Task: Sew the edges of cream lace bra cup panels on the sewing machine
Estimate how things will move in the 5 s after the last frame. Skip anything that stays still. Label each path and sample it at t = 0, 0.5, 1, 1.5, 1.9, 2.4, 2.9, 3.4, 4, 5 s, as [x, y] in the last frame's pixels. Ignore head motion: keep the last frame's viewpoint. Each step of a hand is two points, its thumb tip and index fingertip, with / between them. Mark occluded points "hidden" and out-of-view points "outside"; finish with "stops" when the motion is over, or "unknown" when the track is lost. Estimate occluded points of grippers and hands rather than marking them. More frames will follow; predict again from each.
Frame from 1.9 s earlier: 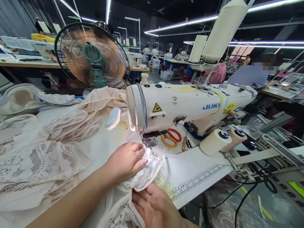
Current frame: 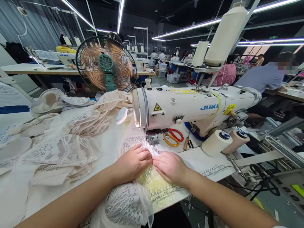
cream lace bra panel: [129, 181] [128, 171] [126, 163] [127, 159] [129, 164] [137, 168] [138, 167] [140, 164] [139, 159] [139, 148]
left hand: [149, 164]/[153, 165] [143, 154]/[150, 153] [139, 145]/[146, 144] [134, 155]/[144, 159] [146, 143]/[136, 149] [137, 153]/[141, 152] [139, 149]/[144, 147] [140, 142]/[142, 146] [135, 173]/[133, 146] [132, 150]/[132, 131]

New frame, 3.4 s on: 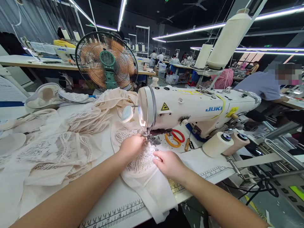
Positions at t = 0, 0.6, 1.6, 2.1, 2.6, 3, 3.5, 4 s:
cream lace bra panel: [141, 163] [141, 159] [140, 147] [143, 147] [140, 145] [139, 140] [136, 136] [134, 134]
left hand: [142, 141]/[143, 146] [136, 173]/[135, 145] [133, 149]/[133, 130] [137, 145]/[137, 135] [158, 199]/[156, 182] [153, 183]/[152, 172] [148, 163]/[149, 160] [142, 154]/[149, 154]
right hand: [154, 160]/[153, 162] [158, 168]/[154, 164] [153, 159]/[150, 149] [176, 184]/[173, 185] [175, 186]/[172, 187] [169, 177]/[170, 178] [163, 166]/[163, 166] [164, 158]/[159, 157]

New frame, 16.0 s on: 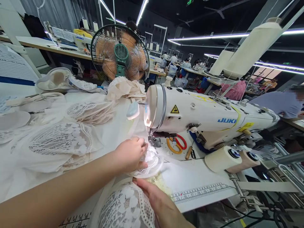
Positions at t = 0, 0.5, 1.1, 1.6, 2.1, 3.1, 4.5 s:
cream lace bra panel: [135, 181] [127, 187] [126, 187] [126, 186] [127, 183] [128, 168] [135, 170]
left hand: [145, 166]/[146, 148] [136, 171]/[146, 167] [144, 182]/[151, 175] [142, 154]/[142, 159] [145, 173]/[150, 173] [144, 151]/[148, 149] [130, 157]/[145, 148]

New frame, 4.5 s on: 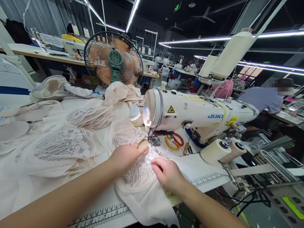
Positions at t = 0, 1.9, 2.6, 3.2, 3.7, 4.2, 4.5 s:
cream lace bra panel: [138, 168] [138, 150] [142, 148] [141, 147] [141, 141] [139, 134] [140, 133]
left hand: [132, 156]/[145, 147] [133, 159]/[135, 136] [132, 143]/[133, 128] [160, 195]/[157, 185] [149, 183]/[154, 172] [145, 164]/[150, 161] [144, 157]/[148, 158]
right hand: [154, 165]/[150, 167] [159, 163]/[151, 156] [160, 164]/[154, 157] [180, 191]/[173, 192] [172, 183]/[170, 185] [164, 171]/[160, 170] [161, 166]/[158, 165]

